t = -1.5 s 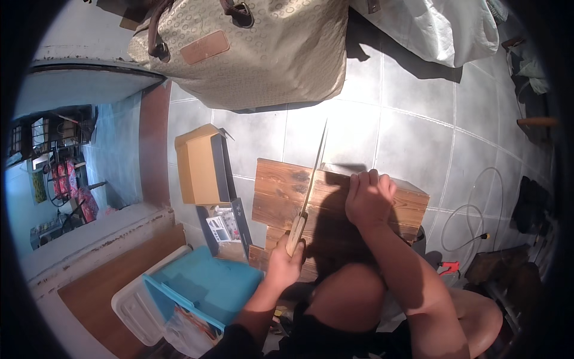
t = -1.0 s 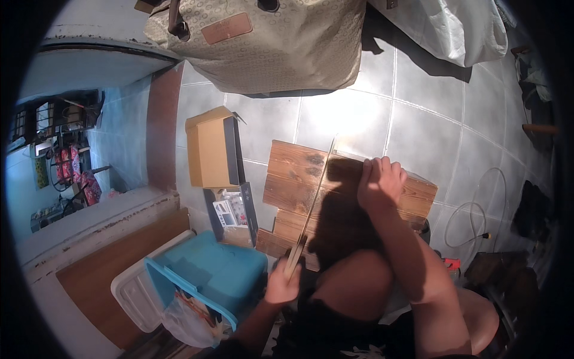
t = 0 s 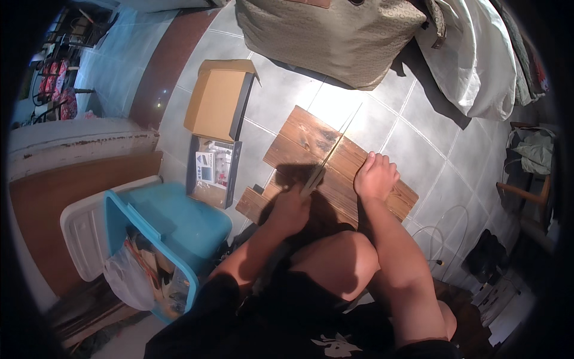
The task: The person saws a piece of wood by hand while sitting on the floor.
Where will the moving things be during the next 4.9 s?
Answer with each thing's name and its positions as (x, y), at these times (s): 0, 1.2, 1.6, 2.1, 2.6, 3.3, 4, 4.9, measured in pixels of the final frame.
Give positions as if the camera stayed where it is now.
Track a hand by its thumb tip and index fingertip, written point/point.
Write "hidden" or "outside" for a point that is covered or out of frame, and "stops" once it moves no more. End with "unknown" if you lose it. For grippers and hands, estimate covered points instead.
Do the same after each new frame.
hand saw with wooden handle: (327, 158) (324, 169) (325, 172) (324, 180) (329, 154) (322, 170) (319, 184) (314, 162)
left hand: (310, 196)/(305, 191) (301, 218)/(300, 211) (300, 220)/(302, 212) (299, 225)/(304, 219) (310, 193)/(307, 188) (303, 210)/(300, 207) (298, 223)/(299, 215) (307, 188)/(304, 178)
right hand: (370, 156)/(371, 161) (376, 153)/(377, 160) (380, 151)/(381, 158) (381, 152)/(383, 157) (370, 154)/(370, 160) (374, 154)/(374, 160) (379, 155)/(379, 161) (361, 152)/(362, 156)

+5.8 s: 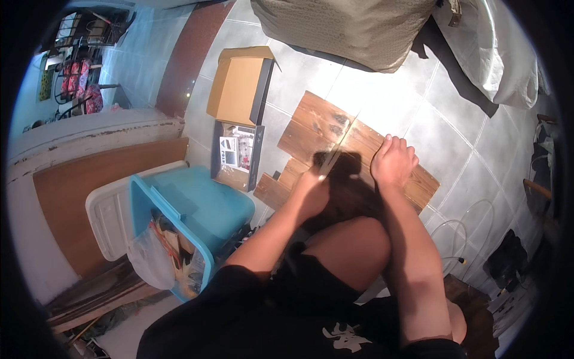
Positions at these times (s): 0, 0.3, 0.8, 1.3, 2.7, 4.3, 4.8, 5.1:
hand saw with wooden handle: (335, 151) (322, 169) (335, 148) (335, 157) (325, 160) (322, 168) (323, 160) (292, 156)
brown wooden plank panel: (344, 166) (344, 165) (336, 166) (338, 164) (333, 168) stops
left hand: (326, 182)/(325, 177) (311, 201)/(309, 194) (323, 177)/(322, 176) (321, 195)/(317, 193) (313, 202)/(309, 201) (306, 209)/(302, 209) (314, 199)/(309, 201) (291, 196)/(285, 197)

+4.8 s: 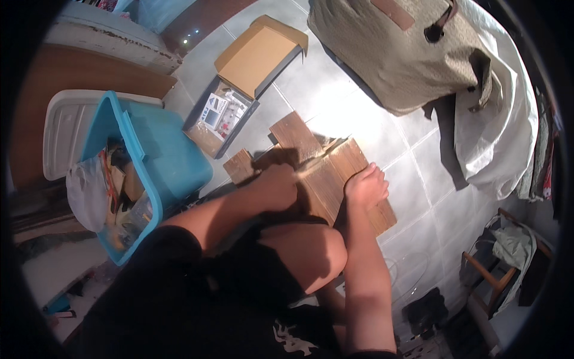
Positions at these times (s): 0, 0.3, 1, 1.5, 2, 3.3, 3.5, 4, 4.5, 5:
hand saw with wooden handle: (314, 160) (288, 143) (315, 142) (314, 141) (316, 154) (310, 174) (310, 169) (312, 164) (303, 188) (299, 198)
brown wooden plank panel: (314, 176) (316, 174) (307, 177) (304, 181) (312, 178) (325, 187) (321, 185) (317, 183) (316, 181) (309, 179)
left hand: (291, 192)/(284, 191) (270, 179)/(263, 178) (306, 180)/(299, 182) (306, 180)/(299, 183) (303, 181)/(294, 181) (277, 203)/(270, 200) (282, 198)/(277, 196) (280, 197)/(274, 196) (269, 216)/(263, 213) (262, 227)/(257, 224)
right hand: (374, 164)/(371, 169) (380, 169)/(377, 174) (368, 145)/(379, 161) (361, 147)/(364, 151) (371, 175)/(402, 171) (358, 177)/(384, 184) (357, 176)/(383, 181) (356, 174)/(382, 181) (360, 179)/(385, 185) (365, 180)/(389, 184)

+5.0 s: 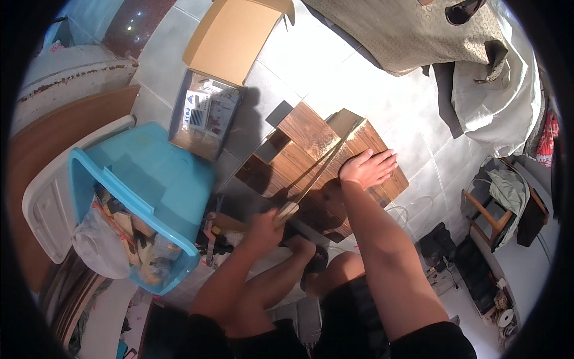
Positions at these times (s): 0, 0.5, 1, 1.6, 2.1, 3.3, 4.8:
hand saw with wooden handle: (312, 182) (324, 166) (332, 154) (310, 181) (332, 145) stops
left hand: (285, 222)/(279, 220) (295, 205)/(290, 201) (300, 198)/(294, 193) (287, 215)/(284, 208) (301, 192)/(297, 190) (304, 193)/(299, 187) (301, 197)/(298, 191)

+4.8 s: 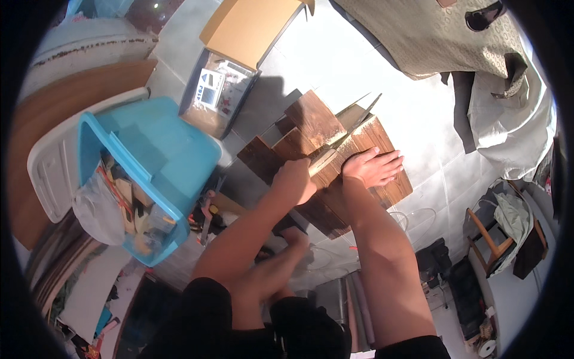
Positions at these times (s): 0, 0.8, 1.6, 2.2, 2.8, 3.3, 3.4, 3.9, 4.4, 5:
hand saw with wooden handle: (342, 140) (344, 141) (335, 144) (314, 174) (333, 144) (335, 147) (325, 163) (317, 174) (321, 169) (325, 161)
brown wooden plank panel: (326, 161) (328, 161) (325, 162) (333, 167) (329, 160) (331, 160) (336, 161) stops
left hand: (305, 186)/(303, 180) (307, 184)/(302, 177) (302, 182)/(297, 179) (287, 208)/(283, 205) (301, 188)/(296, 182) (307, 187)/(303, 182) (297, 201)/(294, 196) (289, 209)/(286, 204) (293, 205)/(291, 201) (297, 199)/(294, 193)
right hand: (378, 149)/(401, 153) (379, 150)/(402, 155) (378, 148)/(401, 152) (382, 152)/(405, 157) (379, 147)/(401, 152) (383, 146)/(405, 153) (387, 147)/(409, 154) (389, 145)/(411, 151) (383, 145)/(406, 151) (383, 139)/(406, 145)

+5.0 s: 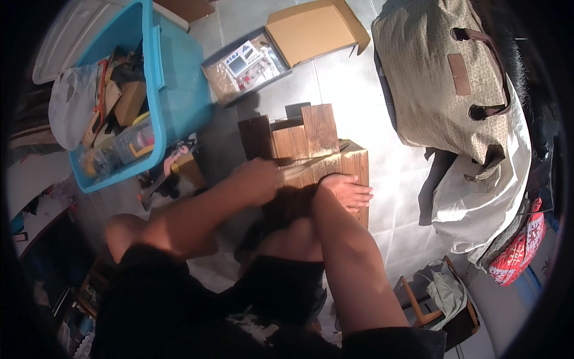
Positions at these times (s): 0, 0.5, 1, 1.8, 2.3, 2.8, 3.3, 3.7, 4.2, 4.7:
hand saw with wooden handle: (307, 164) (305, 171) (307, 162) (305, 164) (302, 161) (309, 159) (306, 162) (293, 165) (299, 157) (296, 155)
left hand: (266, 188)/(265, 182) (259, 195)/(260, 189) (273, 187)/(272, 179) (267, 187)/(267, 179) (269, 184)/(266, 179) (276, 182)/(274, 177) (273, 184)/(272, 177) (256, 180)/(259, 174) (255, 169)/(255, 163) (260, 172)/(255, 165)

